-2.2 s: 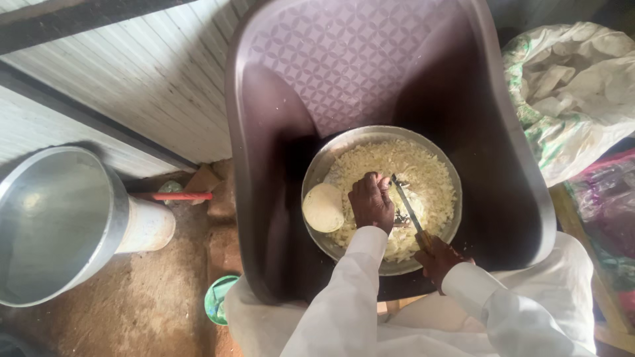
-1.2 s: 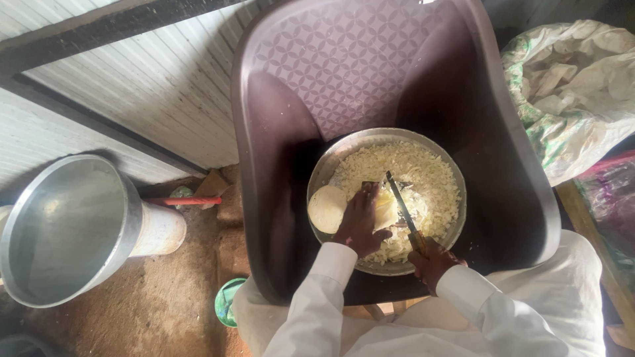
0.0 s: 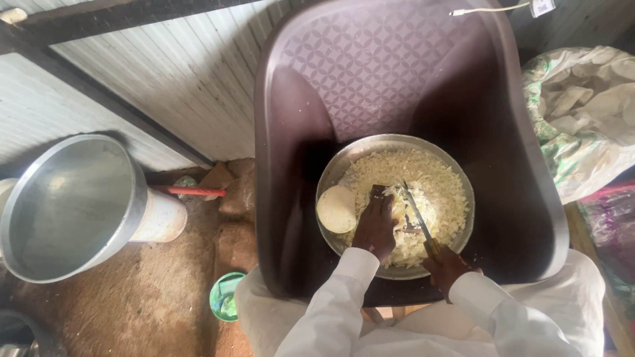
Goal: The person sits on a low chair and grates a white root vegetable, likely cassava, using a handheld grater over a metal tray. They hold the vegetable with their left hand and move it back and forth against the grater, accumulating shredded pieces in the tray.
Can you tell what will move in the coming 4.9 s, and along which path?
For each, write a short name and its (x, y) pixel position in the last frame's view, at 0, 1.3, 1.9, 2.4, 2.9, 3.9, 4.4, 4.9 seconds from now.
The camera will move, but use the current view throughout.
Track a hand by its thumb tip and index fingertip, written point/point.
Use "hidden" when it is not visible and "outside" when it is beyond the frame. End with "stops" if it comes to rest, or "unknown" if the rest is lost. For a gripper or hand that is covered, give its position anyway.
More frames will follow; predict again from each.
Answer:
kitchen knife: (421, 219) (410, 215) (398, 213) (408, 224) (401, 214) (403, 213) (400, 214) (396, 209)
left hand: (393, 221)/(390, 196) (390, 218)/(390, 207) (383, 220)/(383, 196) (383, 218)/(377, 190) (383, 216)/(384, 193) (377, 219)/(378, 191) (379, 216)/(384, 197) (381, 217)/(383, 199)
right hand: (423, 260)/(428, 256) (419, 261)/(425, 261) (400, 252)/(411, 242) (420, 267)/(425, 256) (403, 256)/(416, 255) (411, 257)/(413, 248) (406, 258)/(419, 256) (401, 249)/(412, 236)

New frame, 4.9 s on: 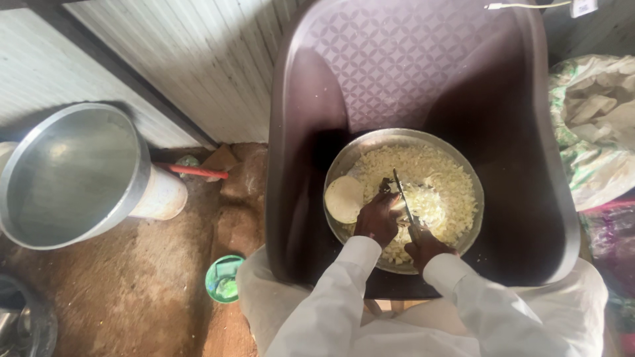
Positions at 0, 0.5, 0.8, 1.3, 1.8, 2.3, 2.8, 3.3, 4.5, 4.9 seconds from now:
kitchen knife: (406, 205) (414, 219) (413, 208) (409, 210) (409, 222) (409, 210) (399, 205) (416, 224) (407, 206) (410, 225)
right hand: (408, 246)/(419, 234) (419, 263)/(424, 252) (420, 254)/(428, 256) (411, 251)/(425, 247) (412, 256)/(413, 238) (414, 250)/(419, 247) (404, 245)/(412, 236) (417, 253)/(423, 243) (405, 242)/(410, 243) (417, 260)/(420, 245)

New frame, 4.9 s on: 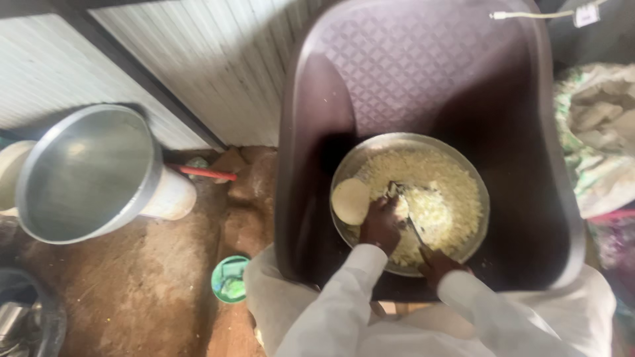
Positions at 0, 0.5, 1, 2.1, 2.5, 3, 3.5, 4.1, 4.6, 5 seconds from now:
kitchen knife: (414, 228) (415, 212) (411, 212) (430, 218) (415, 212) (411, 207) (416, 228) (414, 210) (408, 210) (408, 203)
cut piece of white vegetable: (401, 208) (400, 208) (401, 210) (404, 202) (401, 204) (400, 204) (395, 196) (396, 201) stops
right hand: (420, 263)/(423, 248) (417, 253)/(424, 250) (411, 249)/(411, 248) (433, 262)/(432, 249) (418, 254)/(423, 253) (411, 244)/(423, 241) (428, 273)/(437, 267) (420, 253)/(424, 253) (410, 252)/(424, 247) (410, 244)/(415, 239)

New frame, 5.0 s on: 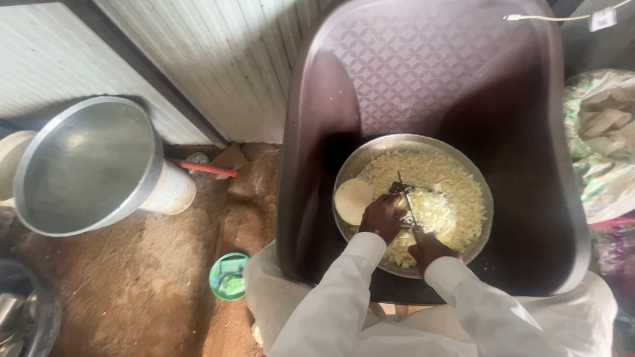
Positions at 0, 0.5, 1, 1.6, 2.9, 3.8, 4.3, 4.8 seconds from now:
kitchen knife: (410, 207) (418, 216) (414, 212) (404, 215) (404, 223) (405, 212) (413, 229) (420, 218)
right hand: (411, 248)/(415, 244) (426, 257)/(437, 260) (417, 251)/(427, 251) (408, 250)/(420, 245) (406, 247)/(419, 243) (410, 254)/(423, 250) (415, 249)/(432, 234) (425, 258)/(430, 257)

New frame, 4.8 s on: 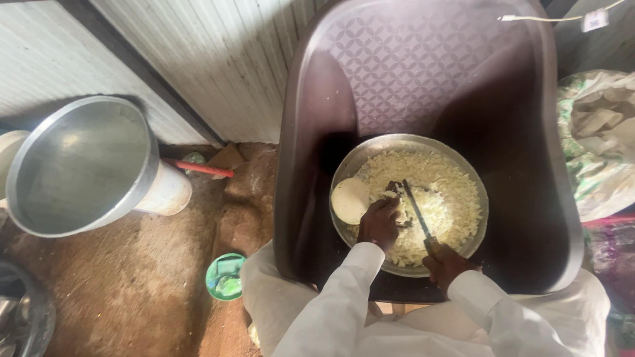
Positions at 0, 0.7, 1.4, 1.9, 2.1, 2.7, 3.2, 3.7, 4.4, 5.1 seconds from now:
kitchen knife: (420, 218) (408, 218) (410, 218) (406, 225) (410, 224) (409, 217) (413, 236) (414, 213) (405, 212) (412, 214)
right hand: (424, 258)/(429, 257) (413, 258)/(427, 254) (412, 259)/(426, 252) (406, 252)/(419, 250) (417, 261)/(429, 255) (413, 258)/(425, 253) (412, 259)/(414, 239) (420, 255)/(429, 255) (411, 251)/(425, 244) (420, 256)/(428, 255)

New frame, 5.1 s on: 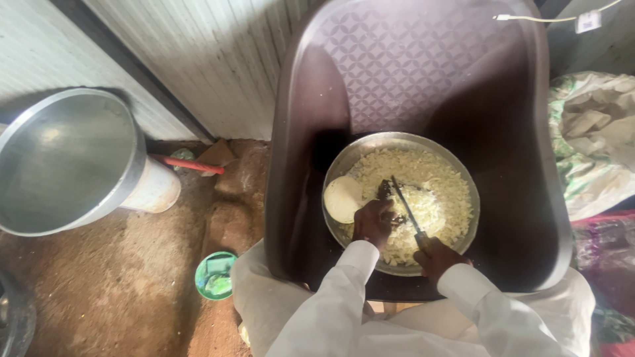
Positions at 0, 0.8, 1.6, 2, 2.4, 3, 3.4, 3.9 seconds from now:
kitchen knife: (409, 212) (401, 213) (404, 214) (402, 214) (404, 227) (409, 216) (404, 216) (405, 231)
right hand: (417, 254)/(424, 254) (405, 245)/(418, 242) (411, 254)/(422, 255) (406, 252)/(421, 248) (406, 252)/(420, 246) (415, 257)/(424, 258) (408, 254)/(420, 249) (407, 256)/(422, 252)

